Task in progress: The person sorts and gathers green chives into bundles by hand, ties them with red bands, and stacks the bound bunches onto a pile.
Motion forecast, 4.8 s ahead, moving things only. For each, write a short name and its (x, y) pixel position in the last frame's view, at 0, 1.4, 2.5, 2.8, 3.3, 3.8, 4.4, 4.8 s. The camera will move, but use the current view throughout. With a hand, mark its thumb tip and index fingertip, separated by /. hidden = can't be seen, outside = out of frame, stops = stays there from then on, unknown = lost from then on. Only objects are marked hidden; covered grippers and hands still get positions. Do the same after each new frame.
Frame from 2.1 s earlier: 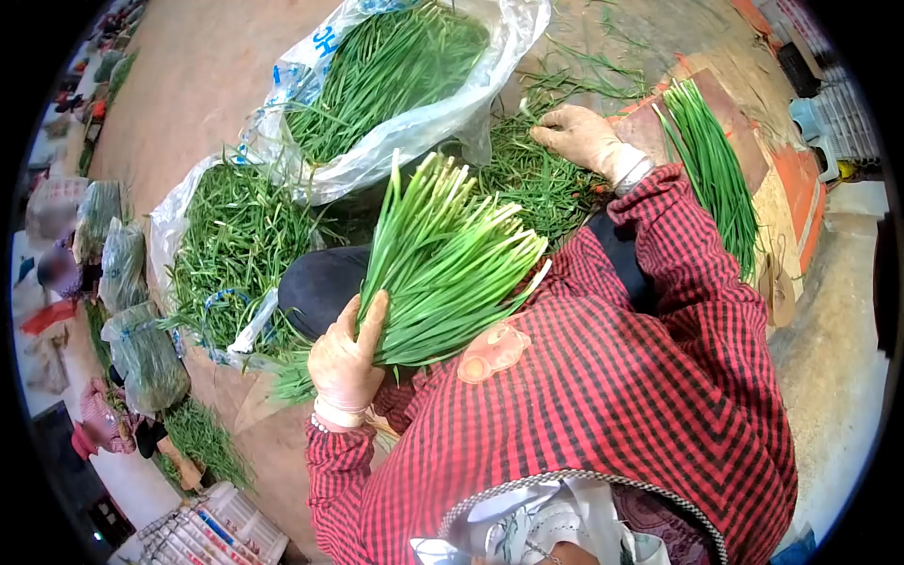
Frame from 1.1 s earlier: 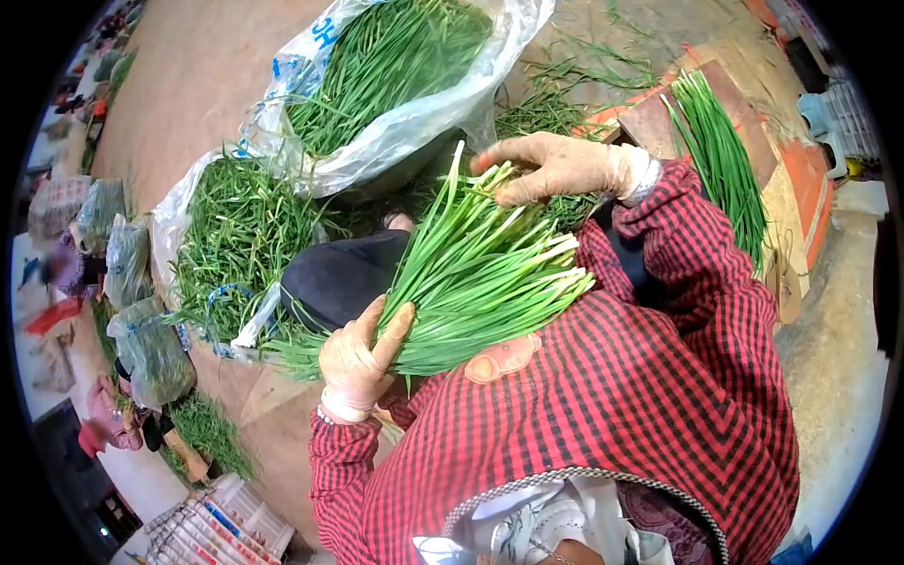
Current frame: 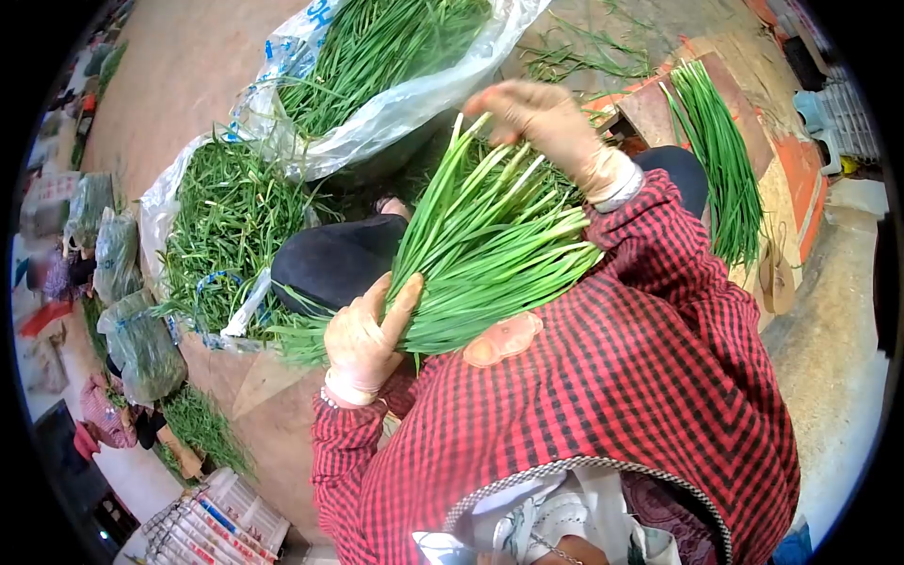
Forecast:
bunch of green chives: (473, 261) (406, 186) (428, 192) (434, 193) (429, 216) (447, 215) (452, 216) (462, 220)
left hand: (395, 328)/(414, 277) (423, 289)/(419, 262) (465, 282)/(453, 257) (460, 288)/(448, 254) (428, 322)/(429, 288) (446, 328)/(443, 288) (445, 329)/(442, 289) (451, 335)/(452, 291)
right hand: (487, 100)/(472, 105) (527, 228)/(523, 212) (460, 147)/(456, 130) (479, 125)/(478, 119) (589, 78)/(600, 63) (531, 70)/(516, 79) (558, 63)/(554, 61) (536, 82)/(530, 90)

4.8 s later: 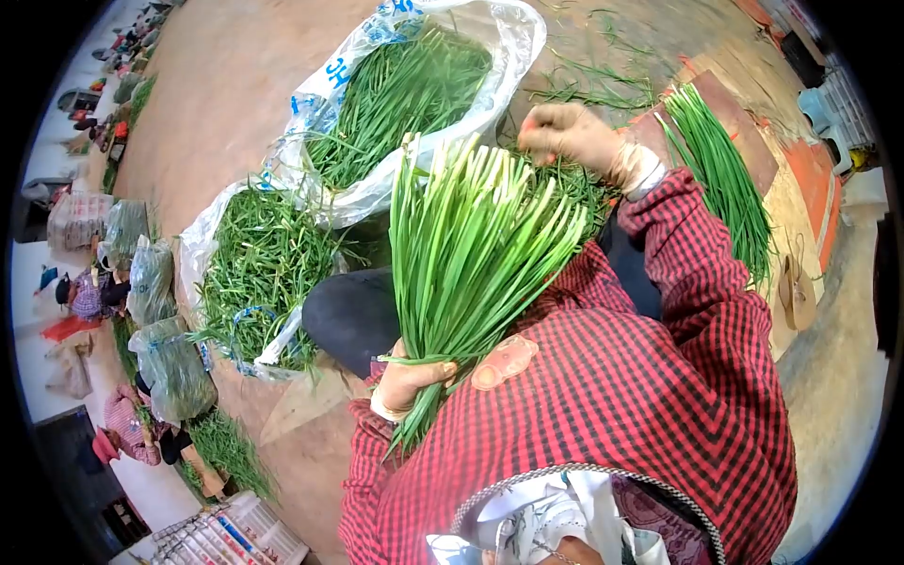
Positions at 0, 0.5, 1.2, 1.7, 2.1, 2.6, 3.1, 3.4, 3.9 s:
bunch of green chives: (463, 266) (478, 274) (426, 253) (408, 247) (411, 248) (417, 245) (434, 246) (387, 248) (391, 242)
left hand: (454, 364)/(456, 327) (468, 364)/(473, 327) (429, 337)/(439, 327) (402, 333)/(427, 315) (404, 339)/(429, 311) (420, 334)/(441, 319) (427, 333)/(453, 323) (384, 339)/(414, 305) (388, 351)/(429, 314)
right hand: (520, 137)/(519, 143) (455, 169)/(449, 146) (511, 132)/(505, 148) (578, 95)/(566, 96) (504, 142)/(493, 137) (479, 161)/(467, 163) (535, 117)/(537, 108) (598, 134)/(612, 114) (497, 158)/(485, 151)

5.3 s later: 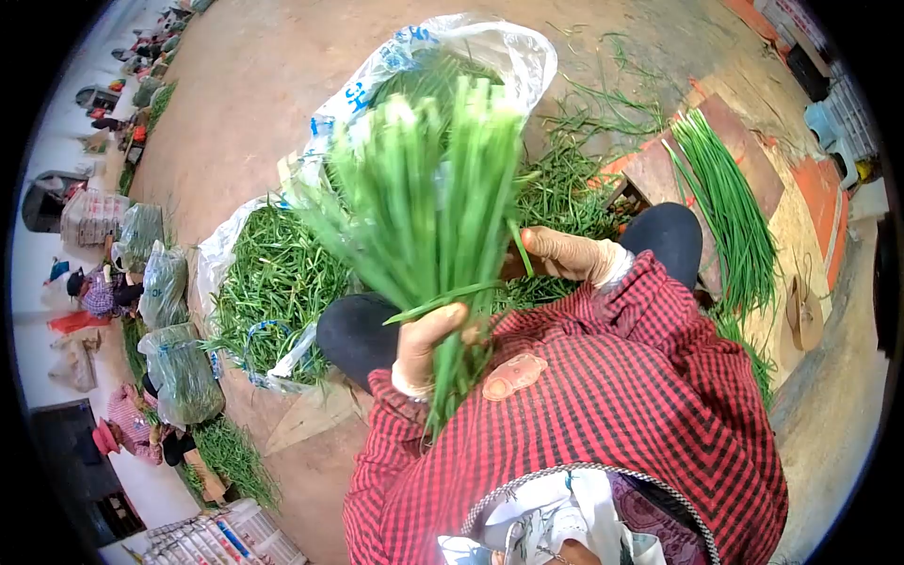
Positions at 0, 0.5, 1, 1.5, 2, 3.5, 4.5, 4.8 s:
bunch of green chives: (431, 226) (550, 151) (491, 270) (494, 278) (530, 288) (401, 260) (444, 264) (470, 229)
left hand: (456, 308)/(469, 300) (519, 257)/(527, 225) (388, 248)/(428, 175) (403, 239)/(448, 182) (435, 217)/(453, 189) (280, 266)/(267, 244) (343, 244)/(324, 209) (356, 206)/(328, 172)
right hand: (523, 232)/(483, 253) (570, 181)/(542, 197) (520, 333)/(481, 299) (506, 273)/(512, 272) (459, 263)/(428, 209) (498, 226)/(493, 201) (501, 240)/(498, 230) (546, 218)/(550, 131)

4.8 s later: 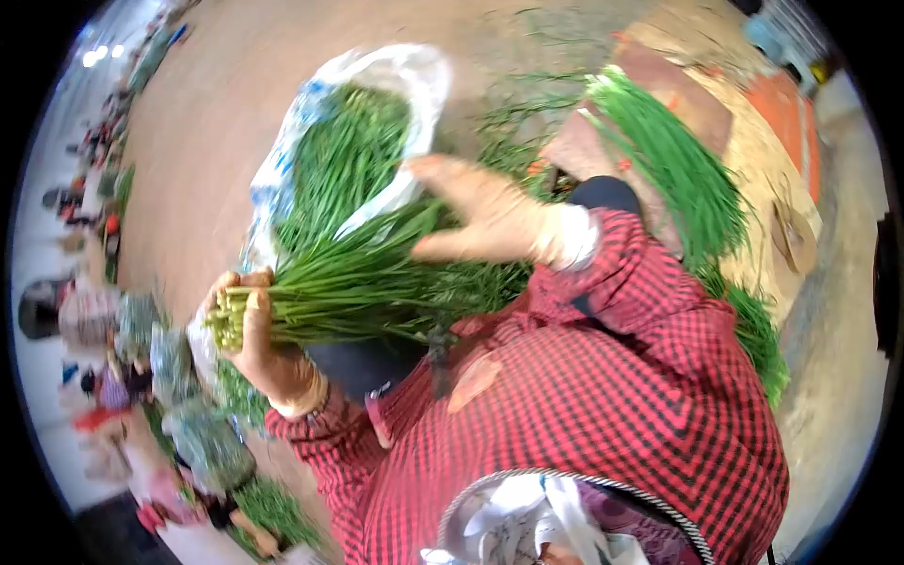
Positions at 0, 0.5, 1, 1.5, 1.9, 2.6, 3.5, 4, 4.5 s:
bunch of green chives: (353, 282) outside (633, 129) (634, 130) (627, 123) hidden hidden hidden hidden
bunch of green chives: hidden hidden hidden hidden hidden (360, 148) (247, 236) (510, 225) (512, 235)
left hand: (254, 296)/(233, 273) outside (586, 133)/(584, 137) (602, 147)/(604, 142) (531, 149)/(531, 138) (366, 154)/(337, 139) (236, 227)/(238, 195) (495, 218)/(542, 231) (505, 215)/(547, 227)
right hand: (427, 247)/(409, 163) (580, 17)/outside (622, 112)/(639, 78) (622, 120)/(641, 84) (620, 93)/(621, 82) (372, 120)/(374, 122) (315, 270)/(274, 187) (550, 233)/(554, 209) (548, 244)/(552, 230)

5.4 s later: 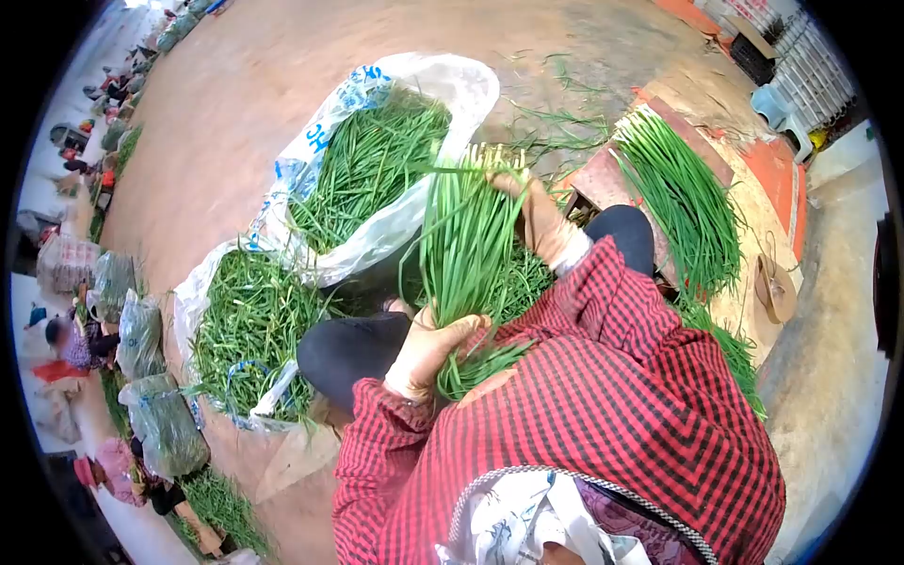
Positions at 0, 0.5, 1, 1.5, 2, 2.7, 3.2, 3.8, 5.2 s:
bunch of green chives: (469, 254) (434, 301) (450, 310) (455, 296) (428, 279) (438, 290) (458, 302) (481, 327) (536, 174)
left hand: (478, 317)/(474, 299) (438, 372)/(434, 341) (460, 359)/(458, 332) (447, 375)/(447, 342) (441, 345)/(432, 318) (434, 365)/(428, 340) (438, 388)/(435, 352) (435, 406)/(437, 373) (530, 245)/(517, 205)
right hand: (491, 173)/(482, 167) (537, 165)/(540, 163) (453, 295)/(448, 282) (533, 144)/(528, 142) (468, 231)/(478, 245) (495, 217)/(499, 200) (508, 248)/(481, 215) (532, 237)/(512, 215) (525, 165)/(506, 153)

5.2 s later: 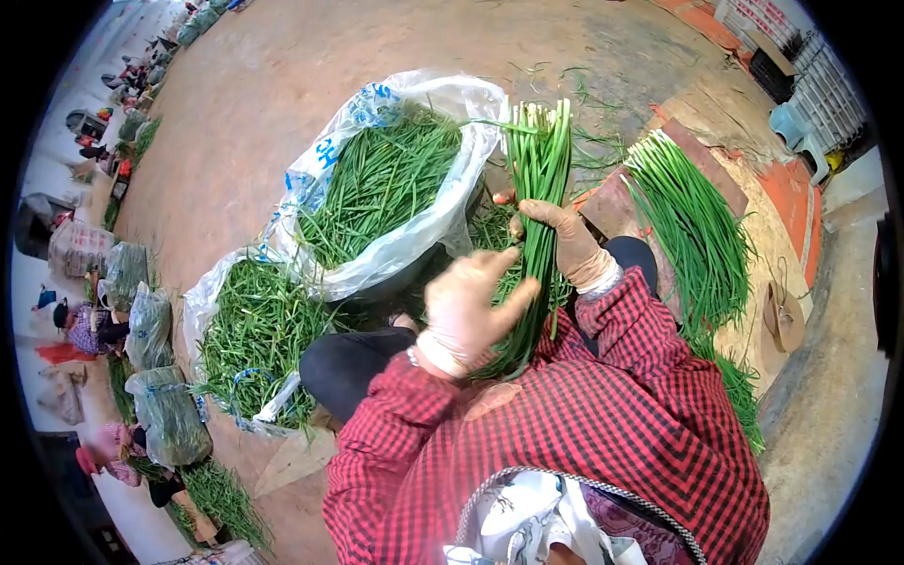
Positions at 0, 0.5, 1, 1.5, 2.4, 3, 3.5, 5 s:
bunch of green chives: (537, 212) (530, 239) (535, 239) (609, 218) (687, 194) hidden hidden hidden
large bundle of trimmed chives: (692, 219) (692, 219) (692, 219) (692, 219) (692, 219) (692, 219) (692, 219) (672, 225)
red tie band: hidden hidden (650, 233) (650, 233) (652, 225) (678, 184) (694, 155) (668, 209)
left hand: (526, 285)/(515, 244) (478, 186)/(478, 167) (493, 212)/(489, 207) (442, 145)/(456, 152) (645, 221)/(633, 210) (639, 231)/(626, 221) (625, 220)/(630, 220) (648, 221)/(646, 225)
right hand: (526, 203)/(508, 187) (514, 251)/(498, 236) (524, 253)/(500, 233) (609, 210)/(579, 189) (686, 156)/(678, 163) (693, 173)/(696, 186) (679, 165)/(682, 166) (660, 213)/(658, 201)

